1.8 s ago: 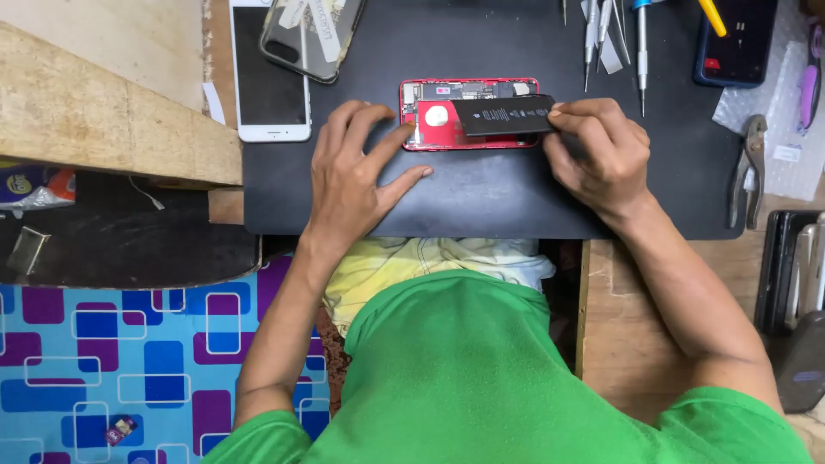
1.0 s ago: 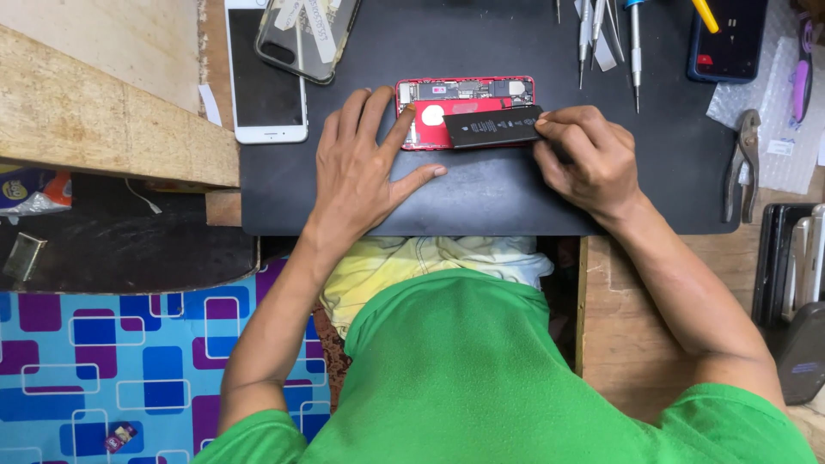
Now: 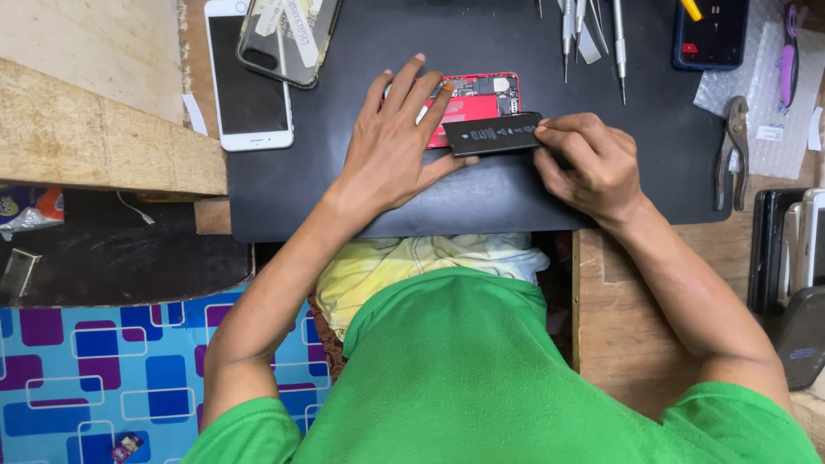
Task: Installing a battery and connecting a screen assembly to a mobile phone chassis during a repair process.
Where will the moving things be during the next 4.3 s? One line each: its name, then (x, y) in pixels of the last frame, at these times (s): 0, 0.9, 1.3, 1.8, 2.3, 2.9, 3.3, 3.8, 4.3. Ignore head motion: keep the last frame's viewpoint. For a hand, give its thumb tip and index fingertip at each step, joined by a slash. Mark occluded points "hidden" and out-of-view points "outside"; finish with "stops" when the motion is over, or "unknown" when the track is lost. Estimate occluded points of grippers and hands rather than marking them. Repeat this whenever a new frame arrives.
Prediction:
black phone battery: (494, 134) (458, 177) (450, 112) (447, 114) stops
left hand: (478, 159)/(447, 89) (425, 205)/(422, 194) (414, 132)/(410, 129) (408, 132)/(408, 124) stops
right hand: (543, 135)/(543, 135) (500, 181)/(507, 185) (492, 119)/(503, 125) (487, 121)/(497, 131) (468, 141)/(492, 123) (460, 138)/(469, 89) (455, 137)/(463, 89) (455, 135)/(461, 90) (456, 128)/(464, 90)

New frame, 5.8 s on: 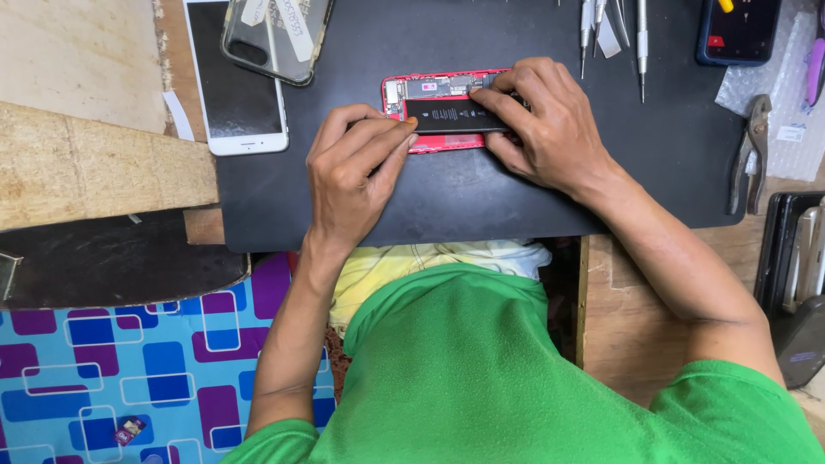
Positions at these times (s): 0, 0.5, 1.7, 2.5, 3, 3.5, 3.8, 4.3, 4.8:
left hand: (413, 131)/(414, 123) (412, 132)/(413, 125) (411, 132)/(412, 131) (414, 137)/(415, 139) (416, 138)/(419, 141) (410, 139)/(421, 138) (466, 192)/(455, 124) (468, 191)/(453, 117) (463, 195)/(451, 121)
right hand: (492, 118)/(478, 91) (489, 119)/(476, 89) (479, 144)/(475, 82) (490, 145)/(499, 80) (491, 150)/(482, 74) (494, 149)/(483, 75) (481, 188)/(485, 119) (473, 201)/(483, 122) (473, 200)/(497, 106)

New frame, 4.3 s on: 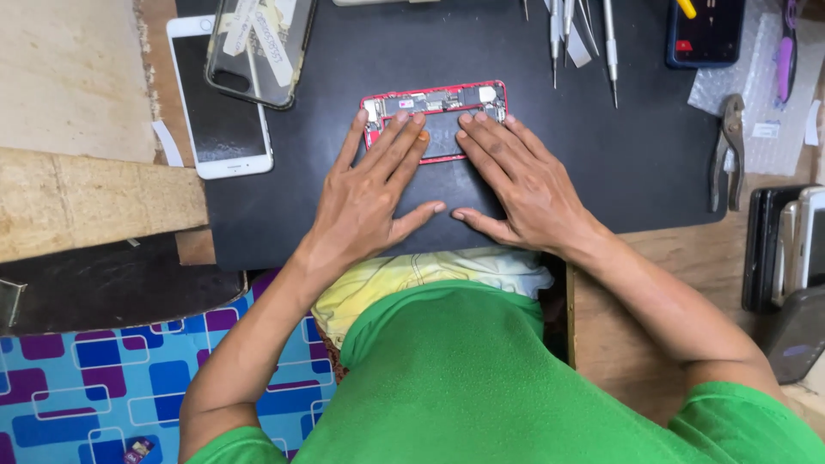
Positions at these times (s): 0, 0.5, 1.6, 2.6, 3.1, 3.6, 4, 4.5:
left hand: (447, 202)/(429, 132) (442, 206)/(427, 135) (477, 194)/(440, 122) (472, 190)/(438, 123) (477, 199)/(447, 124) (474, 199)/(452, 125) (476, 199)/(457, 123) (469, 207)/(442, 144)
right hand: (452, 211)/(457, 135) (452, 210)/(470, 119) (462, 195)/(471, 123) (450, 193)/(444, 104) (464, 182)/(456, 116) (471, 182)/(472, 114) (473, 182)/(472, 126) (479, 185)/(470, 142)

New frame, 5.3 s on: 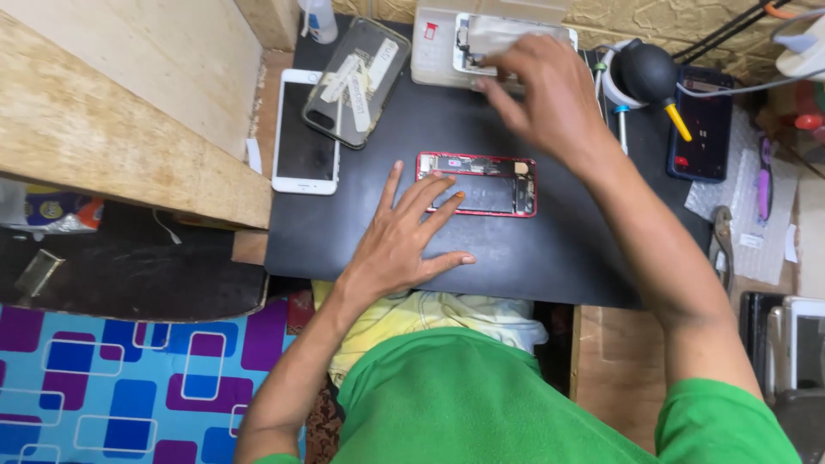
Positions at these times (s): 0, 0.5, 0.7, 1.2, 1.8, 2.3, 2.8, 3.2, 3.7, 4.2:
black phone battery: (480, 193) (480, 193) (480, 193) (480, 193) (478, 199) (480, 210) stops
red phone chassis: (477, 184) (477, 184) (477, 184) (477, 188) (481, 190) (485, 207) stops
small red SIM tray: (429, 31) (434, 30) (434, 34) (491, 128) (494, 147) (489, 180) (485, 184) (482, 187) hidden hidden
left hand: (474, 259)/(462, 198) (449, 215)/(442, 171) (449, 214)/(439, 170) (463, 214)/(430, 154) (459, 210)/(443, 149) (454, 211)/(451, 186) stops
right hand: (480, 84)/(480, 65) (437, 35)/(441, 23) (441, 33)/(443, 25) (498, 123)/(498, 123) (494, 143)/(496, 141) (493, 177)/(496, 175) (489, 185)/(493, 183) (488, 189)/(491, 186) (486, 196)/(484, 191) (493, 196)/(484, 198)

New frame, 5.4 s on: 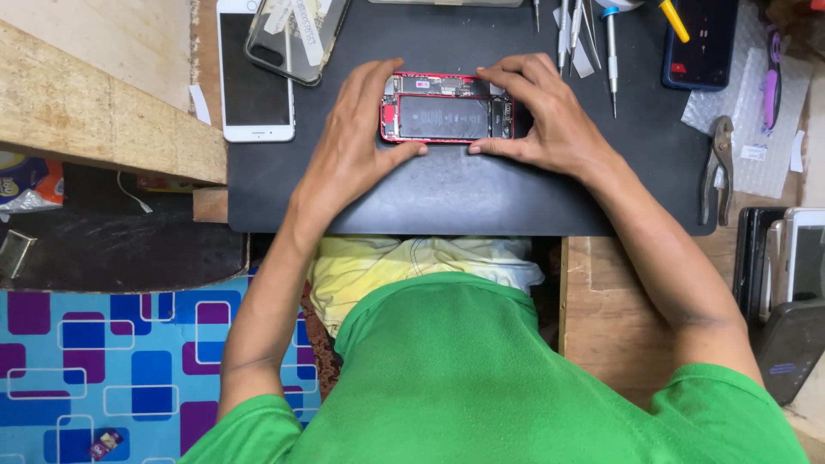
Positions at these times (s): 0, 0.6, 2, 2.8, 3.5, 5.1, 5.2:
left hand: (433, 147)/(399, 64) (419, 152)/(415, 101) (423, 181)/(403, 117) (417, 175)/(393, 119) (418, 175)/(396, 123) (439, 141)/(424, 59) (435, 138)/(420, 61)
right hand: (473, 154)/(478, 71) (483, 146)/(480, 118) (491, 150)/(479, 134) (495, 140)/(494, 124) (501, 138)/(490, 129) outside outside

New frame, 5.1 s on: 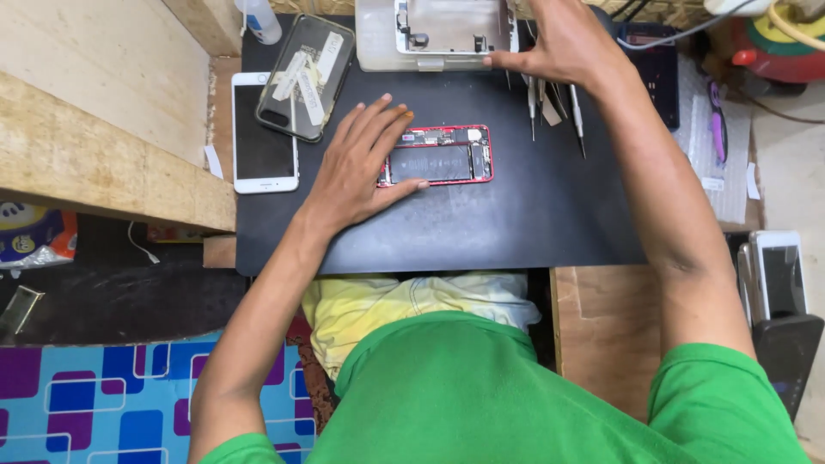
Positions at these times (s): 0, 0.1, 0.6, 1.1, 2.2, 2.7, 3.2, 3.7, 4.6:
phone screen assembly: (455, 23) (455, 19) (462, 22) (541, 32) (422, 97) (430, 98) (437, 95) stops
left hand: (427, 184)/(411, 115) (424, 180)/(407, 116) (420, 166)/(402, 112) (385, 84)/(362, 30) (405, 77)/(404, 72) (415, 79)/(416, 72) (425, 79)/(423, 71) stops
right hand: (489, 63)/outside (488, 61)/outside (489, 74)/outside (543, 82)/outside (444, 164)/(450, 131) (442, 161)/(450, 133) (447, 154)/(449, 133) stops

